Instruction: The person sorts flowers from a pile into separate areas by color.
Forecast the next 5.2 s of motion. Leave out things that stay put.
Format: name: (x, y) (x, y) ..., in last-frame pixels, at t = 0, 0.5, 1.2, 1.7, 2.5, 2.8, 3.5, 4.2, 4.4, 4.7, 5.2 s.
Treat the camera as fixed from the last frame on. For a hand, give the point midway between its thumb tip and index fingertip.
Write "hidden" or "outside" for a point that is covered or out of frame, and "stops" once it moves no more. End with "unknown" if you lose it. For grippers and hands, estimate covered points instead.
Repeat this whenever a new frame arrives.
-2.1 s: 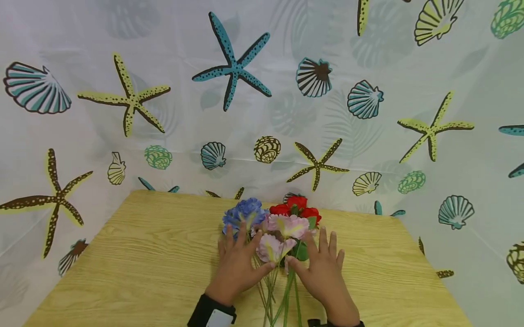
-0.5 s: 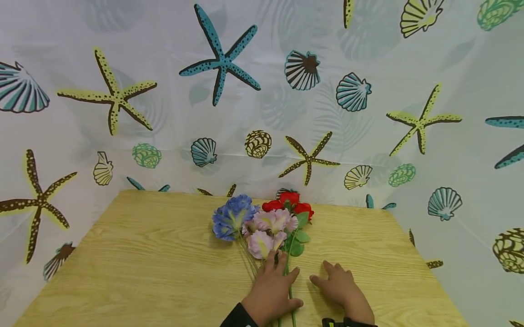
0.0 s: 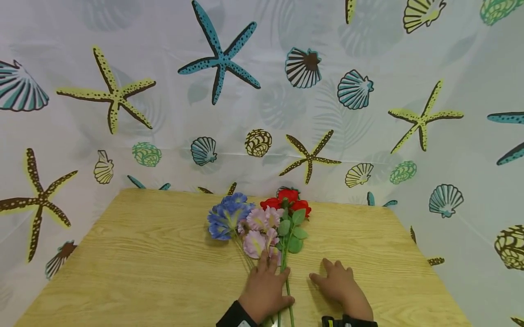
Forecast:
pile of mixed artificial flowers: (260, 232) (235, 231) (196, 229) (172, 228) (159, 229) stops
red rose with leafy stem: (287, 234) (265, 234) (229, 232) (206, 230) (195, 230) (196, 229) (196, 230) (195, 231) (197, 232) (206, 222) (234, 215)
pink flower with thin stem: (264, 223) (240, 220) (200, 218) (176, 217) (163, 218) stops
blue flower with thin stem: (230, 220) (206, 218) (167, 218) (141, 219) (125, 222) stops
pink flower with thin stem: (259, 245) (234, 245) (194, 244) (169, 245) (157, 246) (158, 245) stops
left hand: (292, 279) (267, 279) (227, 275) (206, 273) (197, 272) (198, 270) (189, 268) (188, 264) (190, 263) (200, 253) (232, 241)

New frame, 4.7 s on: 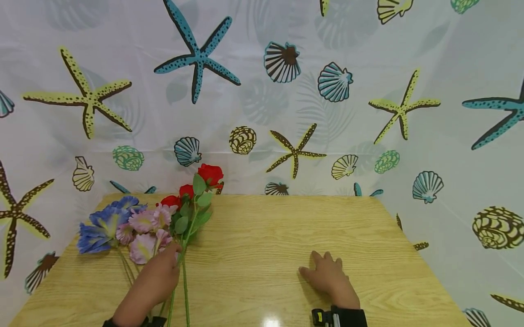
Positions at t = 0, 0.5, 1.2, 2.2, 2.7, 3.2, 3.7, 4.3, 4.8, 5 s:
red rose with leafy stem: (192, 223) (220, 214) (254, 211) (266, 218) (279, 214) (309, 218) (341, 222) (377, 231) (375, 236) (373, 236)
left hand: (188, 254) (219, 241) (251, 247) (269, 263) (262, 256) (237, 254) (222, 248) (192, 243) (185, 254) (185, 253)
right hand: (306, 255) (307, 254) (290, 226) (271, 229) (285, 225) (318, 226) (349, 230) (384, 241) stops

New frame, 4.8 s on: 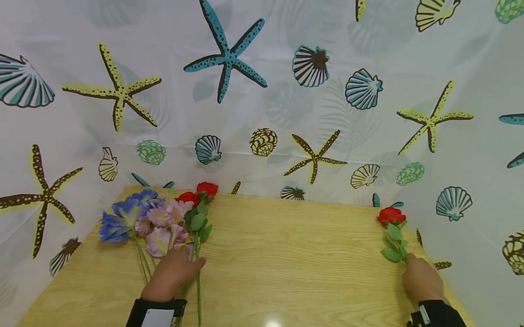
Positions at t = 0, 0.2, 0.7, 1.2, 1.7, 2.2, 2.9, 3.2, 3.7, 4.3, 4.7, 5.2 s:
pink flower with thin stem: (169, 216) (169, 216) (170, 217) (175, 218) (184, 206) (219, 199) (250, 204) (259, 207) (279, 220) (279, 222) (286, 219) (330, 216)
left hand: (201, 251) (202, 251) (184, 259) (171, 260) (187, 237) (226, 230) (256, 239) (263, 245) (277, 261) (279, 268) (279, 267) (248, 250)
right hand: (401, 258) (400, 258) (391, 243) (380, 240) (358, 231) (339, 222) (307, 224) (290, 228) (276, 235) (277, 239) (284, 235) (328, 229)

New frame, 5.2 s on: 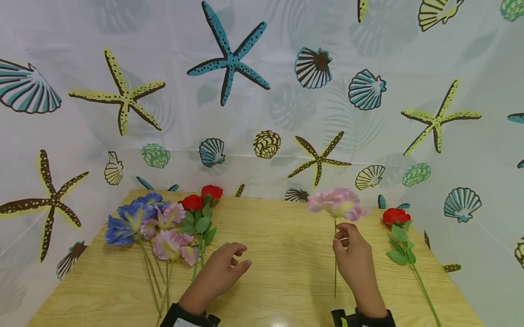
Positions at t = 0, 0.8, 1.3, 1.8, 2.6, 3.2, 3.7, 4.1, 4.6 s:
pink flower with thin stem: (335, 216) (368, 228) (365, 237) (361, 238) stops
blue flower with thin stem: (134, 222) (134, 222) (134, 222) (134, 222) (134, 222) (134, 222) (134, 222) (135, 223) (136, 207)
left hand: (253, 251) (233, 242) (223, 245) (217, 256) (208, 251) (186, 267) (162, 263) (149, 259) (146, 241)
right hand: (333, 230) (371, 244) (370, 250) (365, 249) (365, 235) (368, 232) unknown

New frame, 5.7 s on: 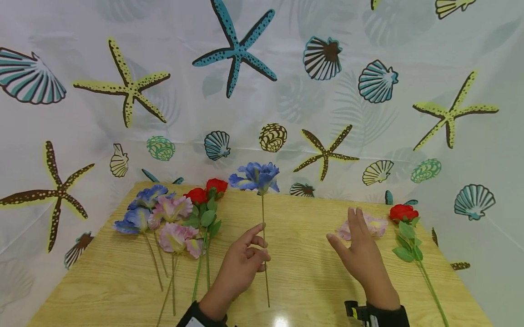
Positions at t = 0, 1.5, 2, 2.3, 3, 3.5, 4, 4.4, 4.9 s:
blue flower with thin stem: (260, 188) (306, 205) (310, 204) (320, 203) (328, 224) (323, 224) (317, 227) stops
left hand: (267, 233) (282, 244) (252, 235) (230, 229) (191, 231) (174, 239) (169, 242) (164, 244) (161, 246)
right hand: (337, 218) (297, 225) (303, 223) (311, 222) (324, 235) (322, 235) (326, 232) (339, 229) (346, 225)

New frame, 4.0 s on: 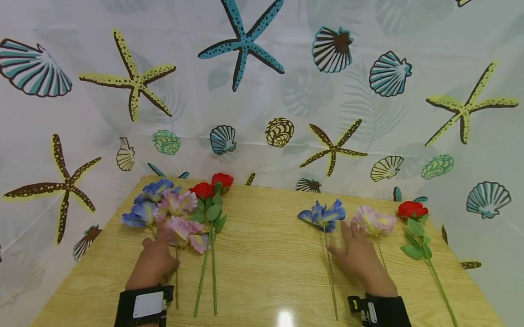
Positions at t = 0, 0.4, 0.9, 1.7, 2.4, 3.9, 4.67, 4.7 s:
pink flower with thin stem: (184, 237) (182, 237) (181, 237) (184, 209) (229, 196) (244, 206) (281, 188) (284, 185)
left hand: (175, 237) (170, 238) (168, 241) (191, 220) (237, 214) (257, 222) (229, 224) (225, 224)
right hand: (333, 229) (346, 226) (353, 222) (356, 221) (345, 217) (261, 250) (290, 232) (293, 230)

